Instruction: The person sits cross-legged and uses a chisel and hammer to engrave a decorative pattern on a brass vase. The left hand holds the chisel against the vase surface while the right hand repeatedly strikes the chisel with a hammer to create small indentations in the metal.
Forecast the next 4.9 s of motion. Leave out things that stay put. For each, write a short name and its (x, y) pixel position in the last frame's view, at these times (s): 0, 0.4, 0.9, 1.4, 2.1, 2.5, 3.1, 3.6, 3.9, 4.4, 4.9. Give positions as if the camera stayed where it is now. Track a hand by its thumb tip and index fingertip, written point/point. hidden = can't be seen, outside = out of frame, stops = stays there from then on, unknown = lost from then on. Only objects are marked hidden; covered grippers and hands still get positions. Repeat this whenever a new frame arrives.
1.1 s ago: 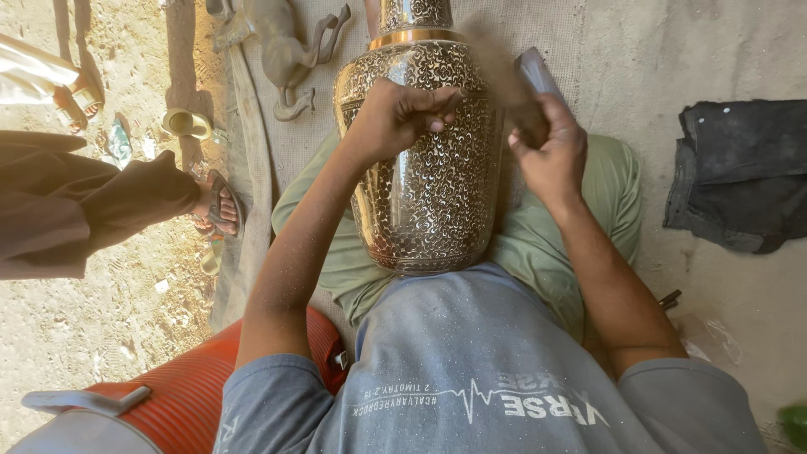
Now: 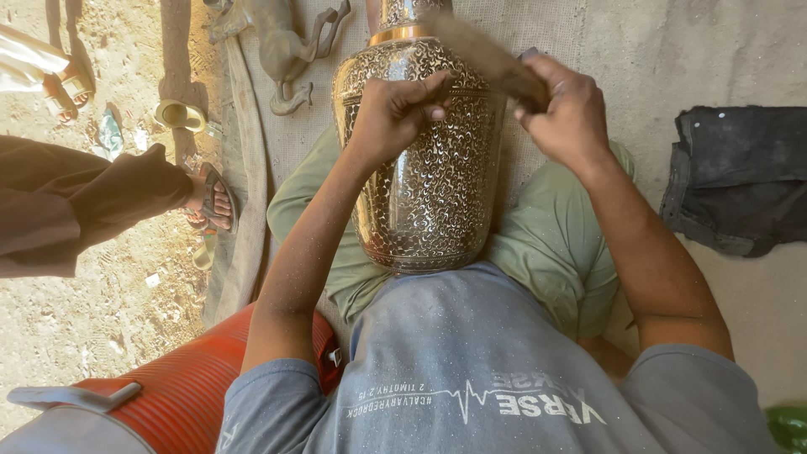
wooden mallet stick: (485, 59) (485, 62) (546, 50) (500, 68) (501, 58) (504, 61) outside outside (477, 26) outside outside
small metal chisel: (445, 83) (449, 82) (449, 87) (450, 86) (453, 84) (451, 63) (443, 62) (438, 60) stops
left hand: (443, 105)/(454, 77) (442, 103)/(456, 76) (449, 100)/(457, 86) (451, 105)/(460, 87) (452, 98)/(462, 72) (451, 86)/(457, 68) (448, 86)/(448, 47) (446, 84)/(443, 51) (442, 81)/(443, 46) (443, 81)/(440, 46) (444, 77)/(447, 56)
right hand: (524, 103)/(512, 84) (517, 109)/(511, 84) (514, 108)/(516, 82) (517, 104)/(526, 65) (541, 109)/(534, 87) (540, 104)/(538, 79) (534, 67)/(539, 17) (526, 55)/(518, 20) (532, 59)/(512, 30) (520, 57)/(513, 14) (514, 58)/(502, 14)

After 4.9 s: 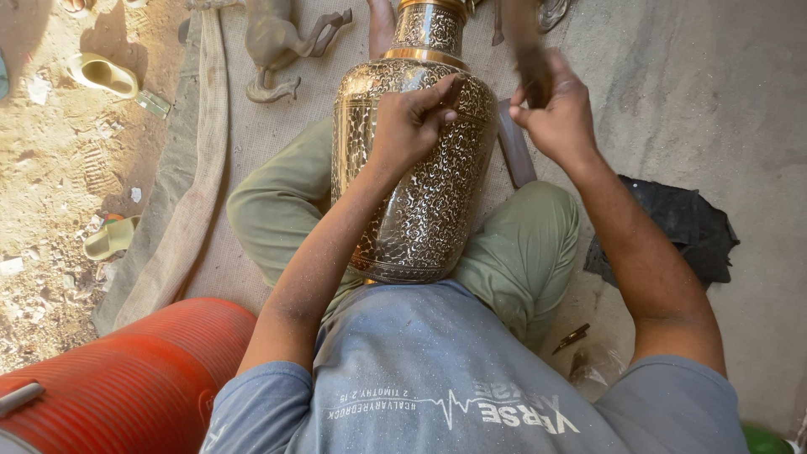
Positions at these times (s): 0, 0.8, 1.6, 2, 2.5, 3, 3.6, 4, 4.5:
wooden mallet stick: (527, 48) (532, 41) (504, 92) (548, 73) (569, 55) (501, 83) (502, 87) (523, 77) (506, 88)
small metal chisel: (454, 88) (455, 88) (470, 88) (469, 92) (468, 83) (466, 82) (469, 82) stops
left hand: (453, 107)/(459, 90) (456, 108)/(463, 76) (465, 113)/(483, 79) (462, 112)/(477, 90) (463, 108)/(477, 78) (462, 106)/(475, 82) (463, 107)/(477, 79) (461, 108)/(474, 82) (466, 107)/(485, 89)
right hand: (514, 107)/(514, 68) (516, 104)/(520, 55) (519, 139)/(524, 110) (514, 133)/(526, 101) (522, 126)/(532, 89) (521, 130)/(526, 101) (517, 132)/(532, 93) (518, 130)/(529, 89) (526, 141)/(531, 116)

